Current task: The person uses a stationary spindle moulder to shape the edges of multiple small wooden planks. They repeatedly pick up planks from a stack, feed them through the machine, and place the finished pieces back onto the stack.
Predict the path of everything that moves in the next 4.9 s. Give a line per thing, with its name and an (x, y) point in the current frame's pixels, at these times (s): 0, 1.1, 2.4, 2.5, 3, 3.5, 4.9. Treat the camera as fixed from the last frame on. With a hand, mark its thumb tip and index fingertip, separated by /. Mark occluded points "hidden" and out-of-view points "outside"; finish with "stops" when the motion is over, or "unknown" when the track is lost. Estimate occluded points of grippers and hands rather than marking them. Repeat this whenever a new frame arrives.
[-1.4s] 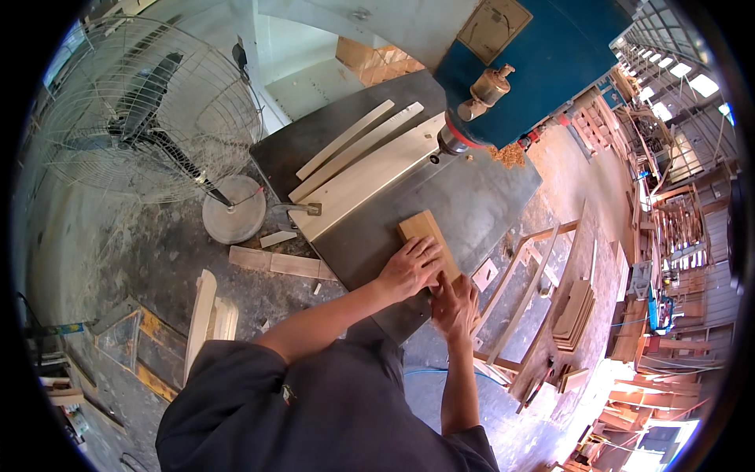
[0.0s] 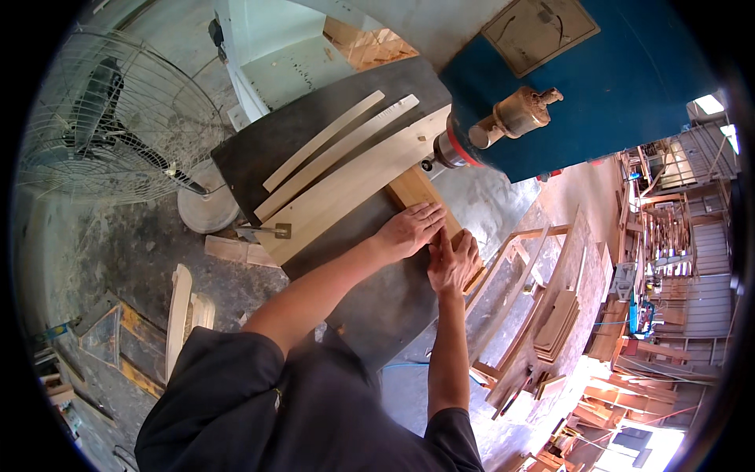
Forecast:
rectangular wooden panel: (441, 224) (450, 212) (458, 205) (459, 205) (462, 203) (464, 201) (470, 195)
left hand: (433, 234)/(442, 218) (444, 225)/(454, 207) (450, 219)/(461, 201) (451, 218)/(461, 201) (455, 215)/(465, 198) (457, 213)/(467, 196) (461, 210)/(472, 193)
right hand: (434, 248)/(444, 223) (446, 237)/(454, 216) (454, 231)/(461, 209) (455, 230)/(461, 208) (458, 227)/(464, 205) (459, 224)/(466, 204) (464, 220)/(471, 199)

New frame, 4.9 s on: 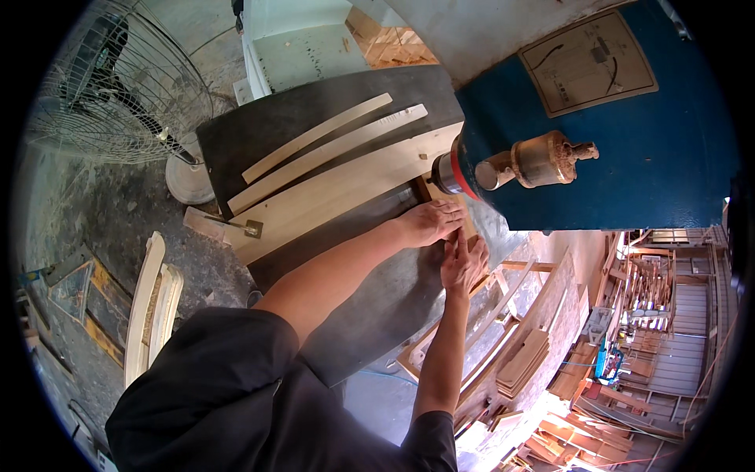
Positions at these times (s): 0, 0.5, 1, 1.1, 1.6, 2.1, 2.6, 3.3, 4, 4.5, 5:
rectangular wooden panel: (460, 221) (459, 221) (460, 221) (460, 221) (461, 220) (464, 220) (463, 225) (405, 308) (406, 312) (398, 302) (407, 258)
longer curved pale wood strip: (326, 151) (326, 151) (326, 151) (326, 151) (326, 151) (326, 151) (326, 151) (347, 131) (327, 217) (336, 212) (349, 204)
left hand: (448, 235)/(463, 219) (448, 235)/(463, 219) (448, 234)/(463, 219) (449, 234)/(463, 219) (450, 234)/(463, 219) (452, 234)/(465, 219) (455, 243)/(464, 234) (325, 145)/(321, 138) (250, 258)/(255, 247) (300, 231)/(318, 217) (314, 225)/(336, 208)
right hand: (449, 245)/(461, 225) (449, 244)/(460, 225) (449, 244)/(461, 225) (449, 244)/(461, 226) (450, 243)/(461, 225) (452, 242)/(464, 224) (455, 252)/(467, 235) (390, 331)/(412, 317) (389, 322)/(412, 310) (380, 316)/(403, 301) (392, 269)/(409, 248)

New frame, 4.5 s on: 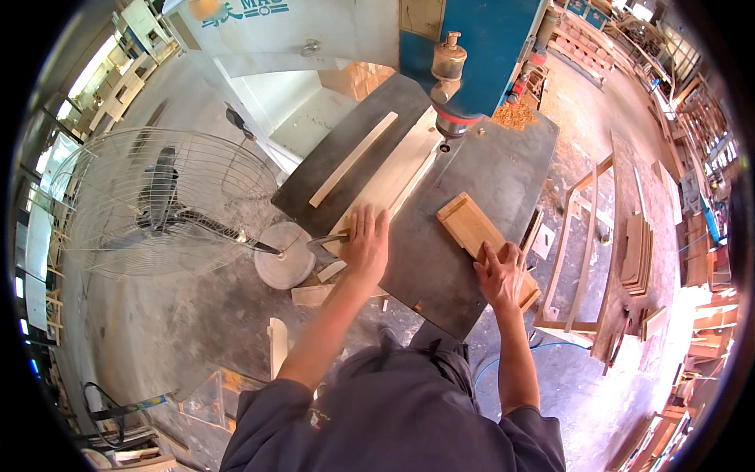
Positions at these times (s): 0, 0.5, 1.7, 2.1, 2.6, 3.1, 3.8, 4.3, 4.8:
rectangular wooden panel: (486, 245) (473, 208) (483, 190) (484, 188) (485, 187) (483, 186) (486, 185) stops
longer curved pale wood strip: (399, 201) (406, 193) (415, 187) (417, 186) (418, 185) (420, 184) (422, 181) stops
left hand: (382, 229)/(389, 211) (391, 221)/(398, 199) (402, 206)/(410, 184) (402, 202)/(411, 180) (404, 202)/(413, 179) (405, 201)/(414, 178) (409, 197)/(417, 174) (411, 194)/(418, 173) (413, 192)/(421, 170)
right hand: (480, 266)/(489, 242) (468, 224)/(469, 199) (470, 200)/(472, 176) (472, 197)/(473, 173) (473, 195)/(474, 172) (463, 188)/(471, 165) (465, 186)/(472, 164) stops

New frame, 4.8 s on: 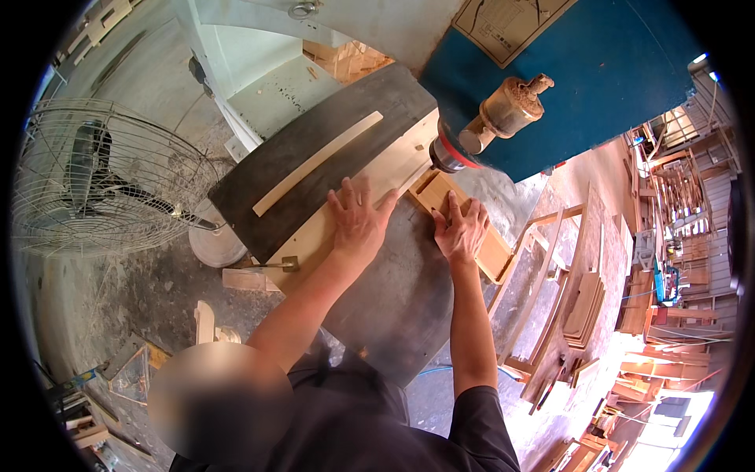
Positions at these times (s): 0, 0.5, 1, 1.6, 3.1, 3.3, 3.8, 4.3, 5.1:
rectangular wooden panel: (462, 221) (464, 219) (466, 216) (467, 214) (473, 212) (473, 211) (475, 210) (497, 210) (452, 272)
left hand: (376, 214)/(391, 190) (378, 210)/(394, 186) (380, 209)/(397, 184) (383, 205)/(400, 182) (384, 204)/(401, 180) (385, 203)/(401, 180) (386, 203)/(402, 180) (384, 205)/(399, 182) (390, 191)/(402, 174)
right hand: (437, 213)/(452, 192) (439, 211)/(454, 190) (441, 209)/(456, 188) (445, 206)/(458, 185) (449, 201)/(464, 180) (450, 200)/(464, 179) (451, 200)/(465, 179) (466, 189)/(478, 175) (454, 293)/(456, 253)

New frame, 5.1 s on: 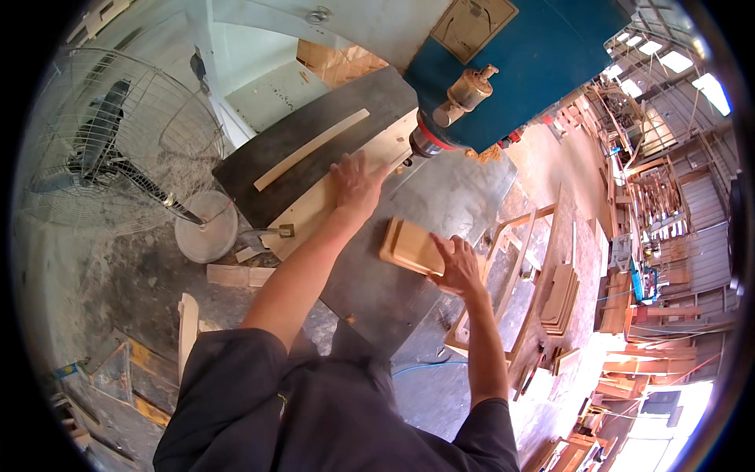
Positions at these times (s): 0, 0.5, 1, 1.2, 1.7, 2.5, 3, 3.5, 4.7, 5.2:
rectangular wooden panel: (429, 253) (430, 228) (425, 223) (425, 224) (427, 218) (426, 218) (432, 216) (431, 224) (415, 250) (416, 248)
longer curved pale wood strip: (382, 175) (378, 180) (373, 182) stops
left hand: (373, 179)/(384, 165) (371, 188)/(387, 167) (364, 194)/(377, 172) (361, 197)/(374, 176) (358, 202)/(375, 178) (357, 201)/(374, 180) (357, 201)/(374, 180) (358, 201)/(373, 180) (355, 199)/(370, 178) (365, 205)/(372, 178)
right hand: (432, 273)/(432, 234) (420, 234)/(420, 211) (410, 227)/(416, 204) (407, 226)/(413, 203) (411, 216)/(417, 191) (410, 219)/(415, 195) (415, 211)/(422, 191) (411, 222)/(419, 200) (388, 261)/(388, 232) (301, 159)/(302, 155)

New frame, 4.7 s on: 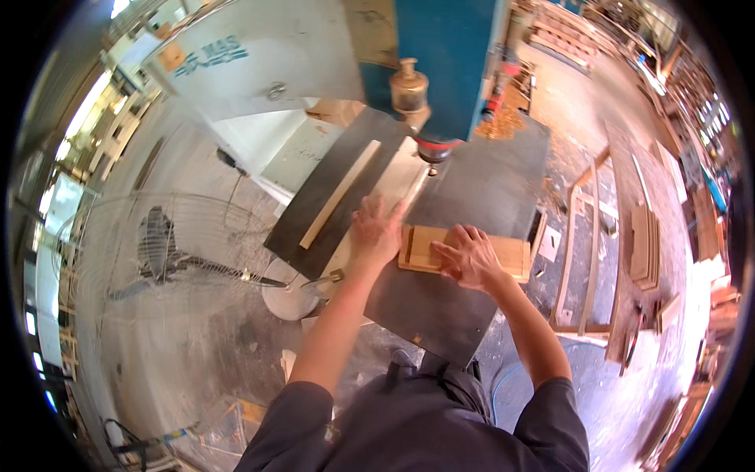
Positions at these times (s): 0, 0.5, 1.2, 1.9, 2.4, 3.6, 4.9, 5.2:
rectangular wooden panel: (464, 254) (459, 253) (459, 253) (459, 253) (459, 253) (459, 253) (463, 254) (472, 232)
shorter curved pale wood strip: (340, 192) (342, 193) (429, 267) (466, 184) (478, 181) (570, 237) (339, 195) (339, 195)
right hand: (445, 272)/(436, 245) (337, 207)/(336, 202) (467, 292)/(454, 272) (495, 205)/(480, 191) (503, 204)/(493, 190) (561, 247)/(567, 227) (451, 270)/(448, 240) (455, 240)/(457, 214)

